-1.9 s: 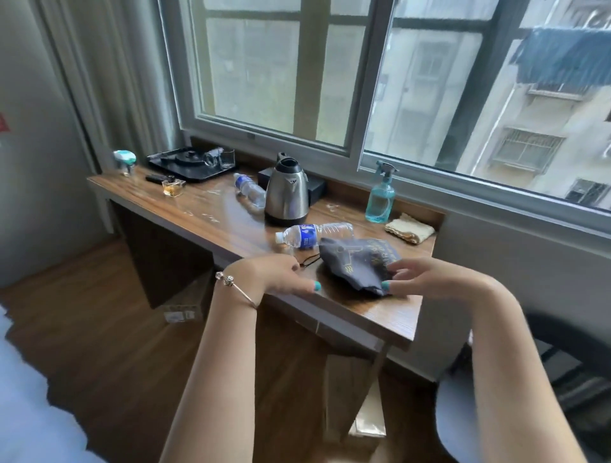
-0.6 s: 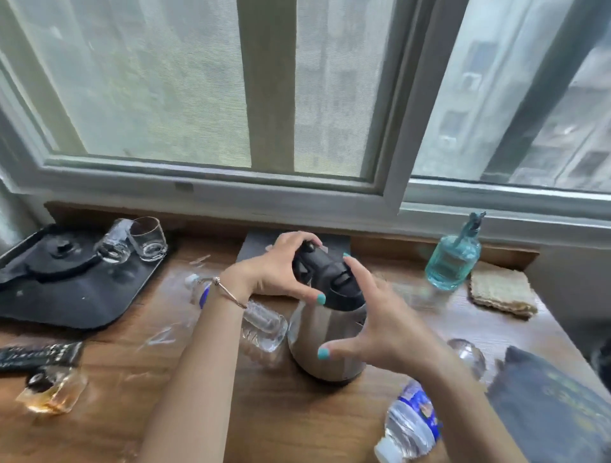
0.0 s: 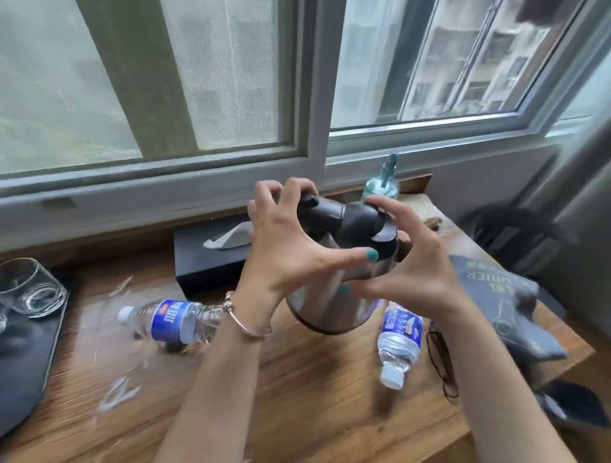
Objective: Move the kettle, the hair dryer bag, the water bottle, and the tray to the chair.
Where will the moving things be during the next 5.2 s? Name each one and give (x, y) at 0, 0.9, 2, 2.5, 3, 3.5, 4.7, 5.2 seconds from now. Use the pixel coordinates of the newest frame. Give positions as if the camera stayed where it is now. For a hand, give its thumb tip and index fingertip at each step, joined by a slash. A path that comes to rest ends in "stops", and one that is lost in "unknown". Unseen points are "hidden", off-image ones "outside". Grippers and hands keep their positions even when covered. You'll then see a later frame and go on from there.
stainless steel kettle: (339, 263) outside (548, 260) (496, 260) (490, 262) stops
left hand: (372, 255)/(322, 197) outside (547, 258)/(540, 242) (500, 260)/(492, 249) (488, 263)/(466, 251) (529, 285)/(508, 288) outside (550, 327)/(491, 299)
right hand: (346, 290)/(364, 198) outside (562, 267)/(552, 238) (508, 270)/(495, 244) (505, 271)/(497, 244) (546, 289)/(530, 284) outside (531, 314)/(494, 251)

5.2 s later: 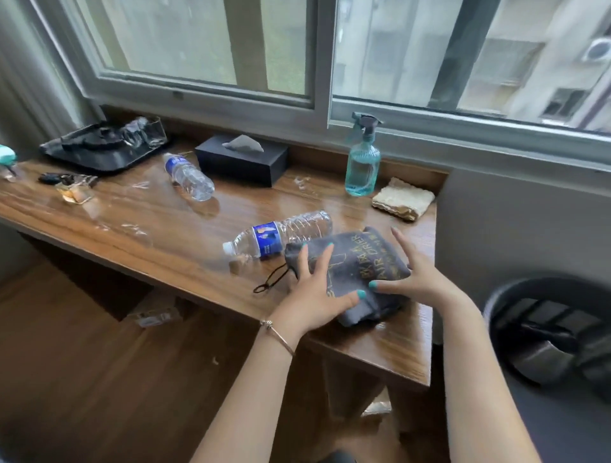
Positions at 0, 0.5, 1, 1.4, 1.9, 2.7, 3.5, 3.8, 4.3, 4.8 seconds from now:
gray hair dryer bag: (351, 272) (342, 292) (466, 336) outside outside outside outside outside outside hidden
left hand: (361, 295)/(331, 243) (327, 312)/(317, 250) (424, 348)/(450, 270) outside outside (580, 410)/(589, 383) outside/(594, 396) outside/(610, 416) (498, 360)/(448, 345) (244, 296)/(226, 291)
right hand: (370, 288)/(391, 228) (352, 318)/(394, 247) (469, 404)/(595, 337) outside outside outside outside outside (534, 372)/(506, 323) (286, 295)/(298, 264)

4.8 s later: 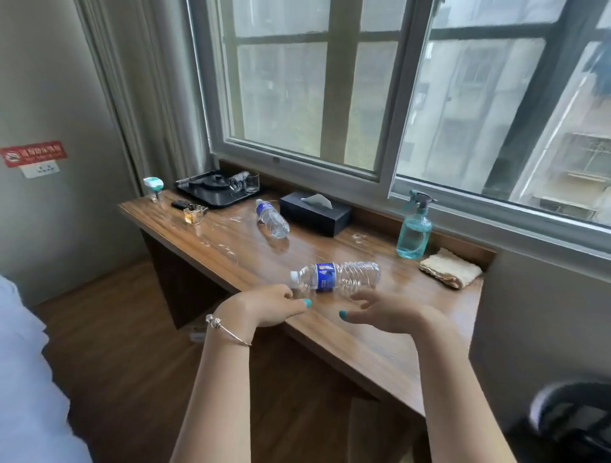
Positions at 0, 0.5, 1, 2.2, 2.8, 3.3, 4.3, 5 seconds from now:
water bottle with blue label: (336, 278) (336, 278) (330, 243) (320, 221) (322, 222) (318, 219) (369, 362) outside
water bottle with blue label: (272, 219) (272, 219) (272, 219) (276, 228) (289, 203) (292, 206) (350, 324) outside
left hand: (310, 301)/(294, 298) (295, 253)/(287, 251) (277, 231)/(272, 232) (274, 206)/(264, 200) (286, 202)/(283, 176) (292, 211)/(283, 178) (363, 300)/(384, 270) outside
right hand: (337, 310)/(348, 294) (315, 292)/(302, 260) (311, 243)/(316, 218) (301, 213)/(327, 200) (301, 216)/(330, 200) (301, 213)/(325, 189) (366, 318)/(419, 315) outside

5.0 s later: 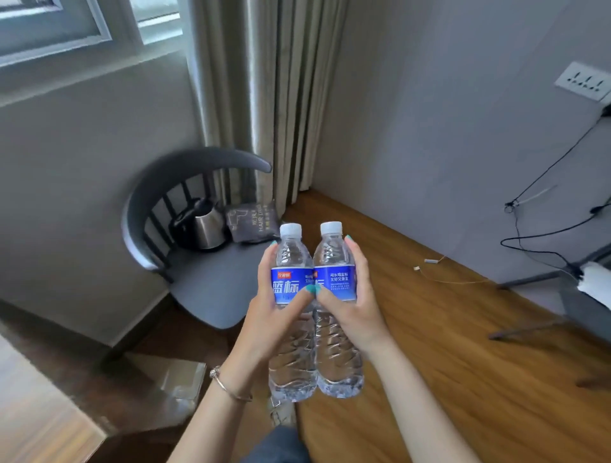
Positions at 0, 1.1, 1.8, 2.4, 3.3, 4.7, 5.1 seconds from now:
water bottle with blue label: (337, 312) (229, 234) (189, 241) (182, 239) (185, 238) hidden hidden
water bottle with blue label: (292, 314) (209, 237) (180, 255) (174, 254) (181, 257) (181, 257) hidden
left hand: (312, 286)/(276, 240) (203, 225)/(168, 223) (189, 250)/(165, 252) (185, 251)/(161, 252) (223, 285)/(223, 295) outside outside
right hand: (316, 293)/(341, 242) (212, 226)/(200, 206) (185, 242)/(179, 221) (185, 246)/(168, 224) (238, 280)/(231, 275) outside outside

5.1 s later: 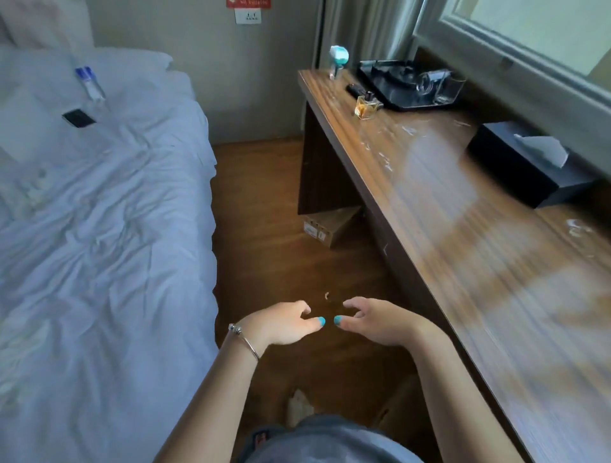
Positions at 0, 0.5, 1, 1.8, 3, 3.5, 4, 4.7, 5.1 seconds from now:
black tray with glasses and kettle base: (408, 86) (408, 86) (408, 86) (408, 86) (400, 75) (407, 61) (402, 56) (352, 109) (381, 180)
left hand: (322, 316)/(312, 307) (308, 176)/(303, 177) (314, 104)/(315, 107) (383, 44)/(390, 47) (382, 55)/(403, 45) (390, 40)/(417, 26) (391, 25)/(427, 12) (352, 65)/(414, 52) (386, 123)/(468, 116)
right hand: (333, 318)/(339, 298) (327, 185)/(339, 184) (326, 122)/(343, 132) (406, 82)/(428, 79) (406, 90)/(453, 62) (406, 70)/(459, 50) (387, 64)/(451, 44) (312, 122)/(367, 108) (326, 204)/(396, 226)

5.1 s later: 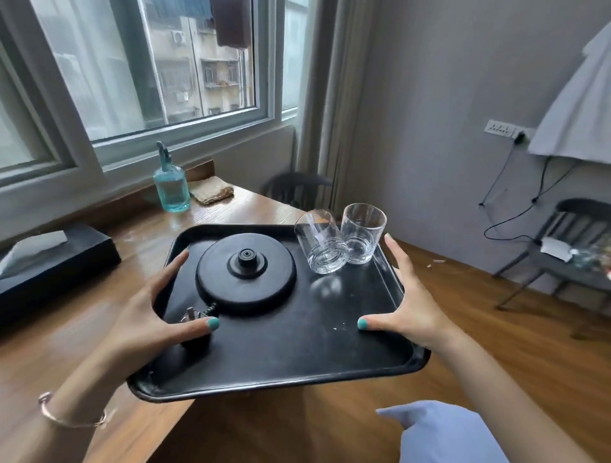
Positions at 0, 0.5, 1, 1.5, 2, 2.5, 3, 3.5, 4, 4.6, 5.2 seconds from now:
black tray with glasses and kettle base: (284, 310) (329, 227) (377, 200) (391, 185) (373, 190) (359, 221) (328, 249) (318, 248) stops
left hand: (209, 333)/(190, 248) (286, 231)/(270, 180) (349, 206)/(329, 172) (366, 199)/(354, 168) (363, 200)/(347, 182) (355, 236)/(338, 225) (326, 263)/(310, 253) (316, 262)/(291, 255) (315, 263)/(288, 261) (350, 242)/(337, 249) (376, 259)/(363, 273)
right hand: (354, 327)/(381, 236) (380, 253)/(402, 193) (413, 216)/(421, 176) (417, 195)/(419, 159) (394, 199)/(391, 170) (375, 223)/(362, 201) (343, 249)/(332, 228) (330, 247)/(323, 226) (330, 248)/(325, 226) (351, 245)/(344, 246) (375, 250)/(359, 253)

